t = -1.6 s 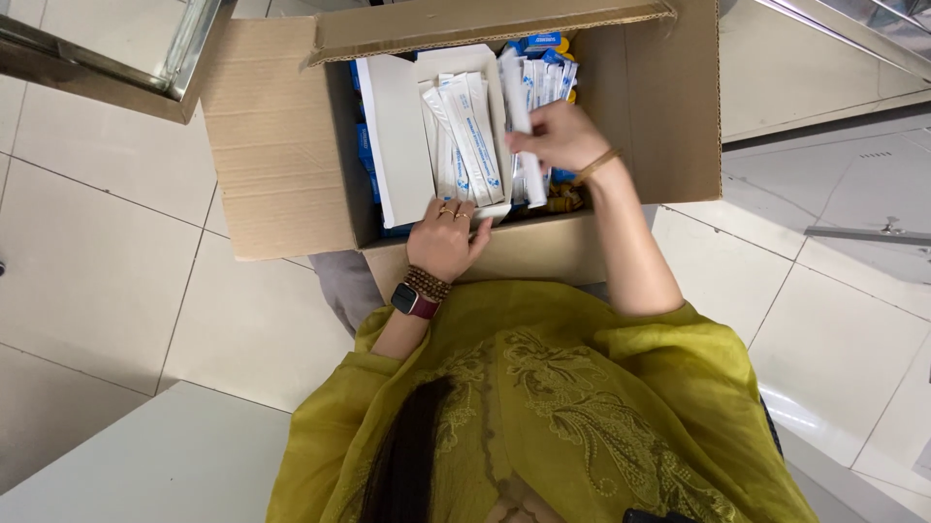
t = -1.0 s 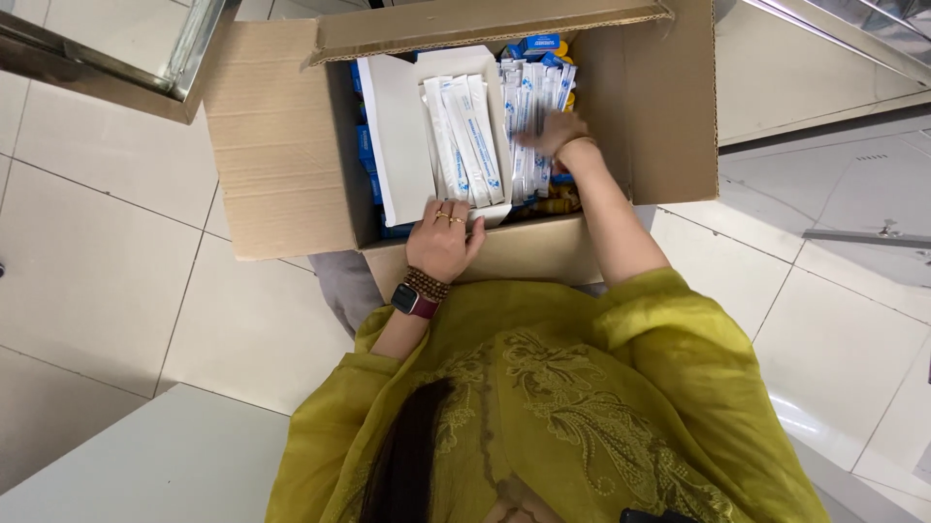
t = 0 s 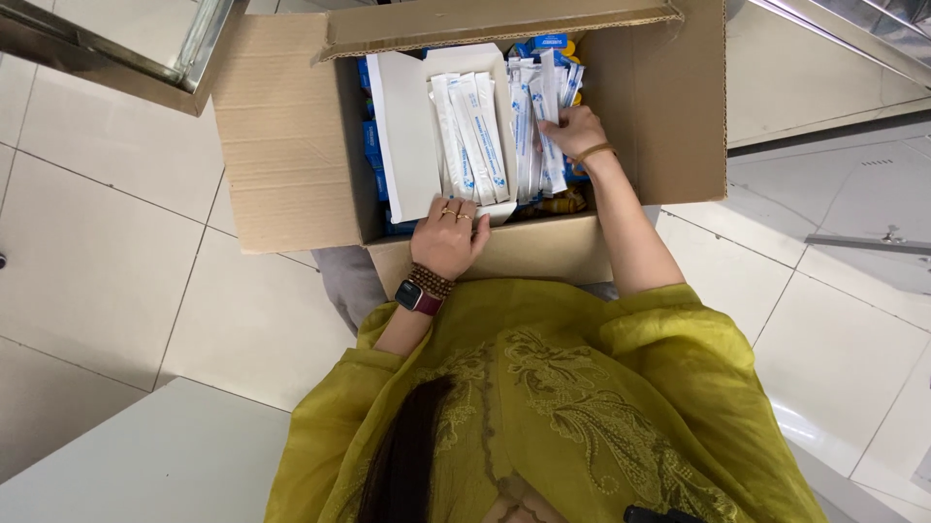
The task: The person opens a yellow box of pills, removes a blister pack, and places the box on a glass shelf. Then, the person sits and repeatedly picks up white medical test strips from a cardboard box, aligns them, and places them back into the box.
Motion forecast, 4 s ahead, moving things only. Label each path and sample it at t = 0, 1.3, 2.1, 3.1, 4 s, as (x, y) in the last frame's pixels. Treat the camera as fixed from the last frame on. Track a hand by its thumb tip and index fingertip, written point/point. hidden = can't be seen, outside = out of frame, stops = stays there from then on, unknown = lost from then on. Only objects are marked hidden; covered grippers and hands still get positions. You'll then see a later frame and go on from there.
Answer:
white wrapped test strips: (550, 123) (496, 162) (485, 137) hidden hidden
white wrapped test strips: hidden hidden hidden (518, 142) (477, 135)
right hand: (541, 124)/(549, 127) (492, 169)/(512, 169) (519, 153)/(550, 146) (496, 151)/(520, 152) (521, 150)/(544, 152)

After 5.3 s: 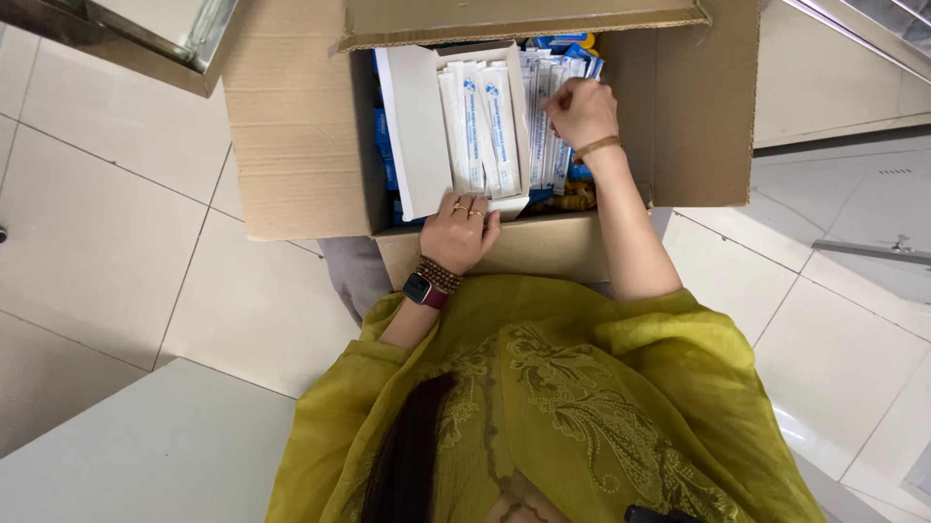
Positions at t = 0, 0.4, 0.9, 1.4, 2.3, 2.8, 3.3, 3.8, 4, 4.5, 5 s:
white wrapped test strips: hidden hidden hidden (559, 126) (569, 112) (522, 134) (497, 137) (477, 133) stops
right hand: (536, 105)/(548, 112) (526, 149)/(554, 127) (527, 144)/(553, 125) (531, 140)/(550, 121) (557, 118)/(569, 111) (516, 143)/(524, 145) (491, 165)/(514, 166) (468, 164)/(495, 172) (512, 118)/(530, 136) (539, 145)/(569, 117) (559, 125)/(576, 115)

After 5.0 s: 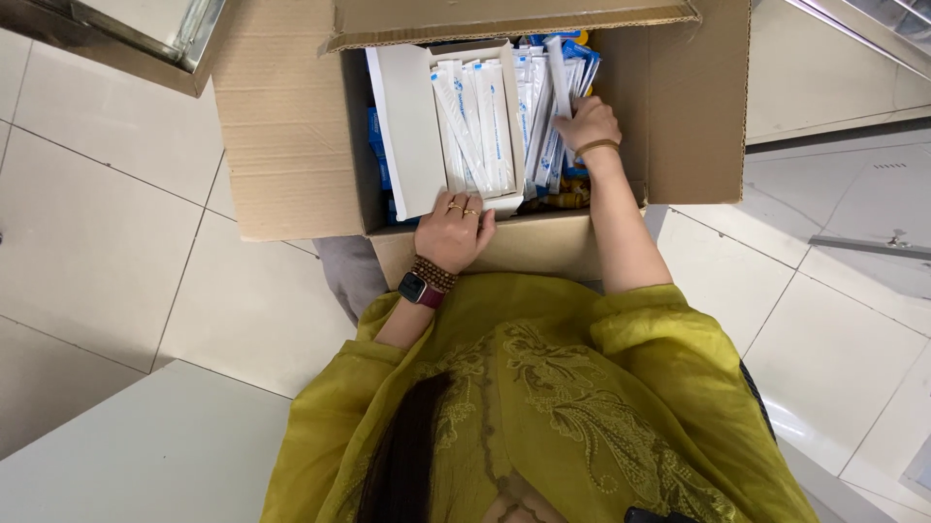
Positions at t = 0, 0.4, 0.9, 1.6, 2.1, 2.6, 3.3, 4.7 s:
white wrapped test strips: (557, 110) (564, 111) (509, 127) (488, 127) stops
right hand: (556, 120)/(573, 109) (561, 114)/(562, 118) (499, 145)/(515, 141) (479, 141)/(499, 149) (523, 144)/(562, 121) (557, 134)/(573, 117) (548, 133)/(566, 110) (536, 136)/(546, 148)

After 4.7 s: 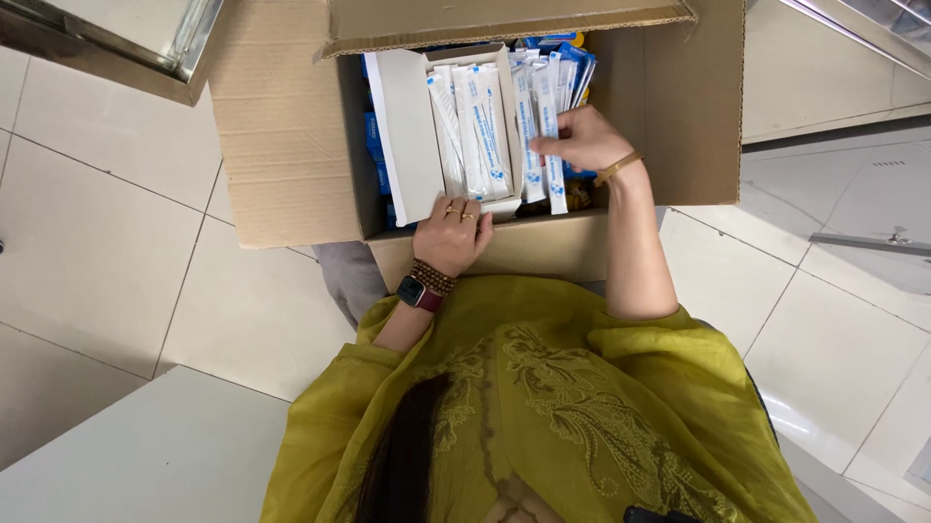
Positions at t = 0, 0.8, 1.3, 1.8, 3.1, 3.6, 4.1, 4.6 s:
white wrapped test strips: (541, 134) (505, 126) (486, 131) (486, 131) (486, 131) hidden hidden hidden
white wrapped test strips: hidden hidden hidden hidden (548, 126) (526, 123) (494, 141) (485, 130)
right hand: (532, 141)/(543, 152) (491, 139)/(522, 143) (535, 131)/(562, 128) (533, 147)/(569, 111) (541, 118)/(557, 116) (524, 115)/(524, 113) (488, 126)/(502, 141) (539, 106)/(551, 110)

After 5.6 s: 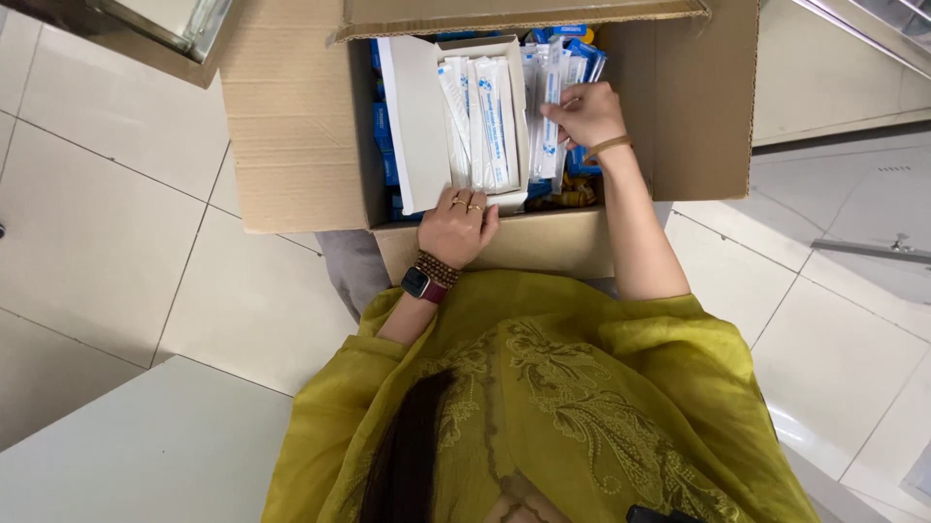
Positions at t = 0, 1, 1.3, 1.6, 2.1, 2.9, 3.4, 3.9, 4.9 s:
white wrapped test strips: (550, 110) (479, 125) (479, 125) (479, 125) (479, 125) hidden hidden hidden hidden
white wrapped test strips: hidden hidden hidden (546, 120) (553, 113) (492, 117) (504, 111) (505, 150) (486, 128)
right hand: (546, 110)/(558, 111) (536, 132)/(557, 97) (528, 139)/(551, 110) (532, 120)/(555, 111) (539, 128)/(560, 112) (486, 125)/(494, 124) (497, 132)/(520, 138) (510, 178)/(521, 165) (537, 133)/(561, 119)

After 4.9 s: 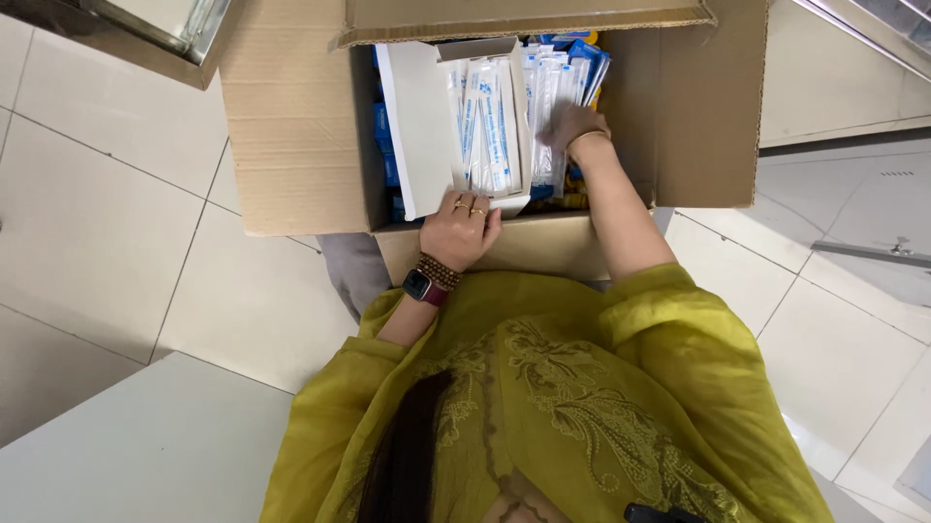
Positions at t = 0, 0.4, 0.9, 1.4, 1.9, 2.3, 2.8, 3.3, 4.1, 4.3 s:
white wrapped test strip: hidden (557, 119) (550, 130) (514, 141) (465, 133) (465, 133) (465, 133) (465, 133) hidden hidden
white wrapped test strips: hidden hidden hidden hidden hidden (553, 123) (569, 113) (506, 121) (490, 128) (490, 128)
right hand: (537, 132)/(561, 118) (545, 137)/(567, 125) (550, 134)/(557, 131) (513, 141)/(524, 149) (531, 133)/(570, 125) (534, 136)/(559, 119) (557, 125)/(573, 135) (497, 135)/(519, 141) (553, 112)/(568, 119) (528, 137)/(560, 126)

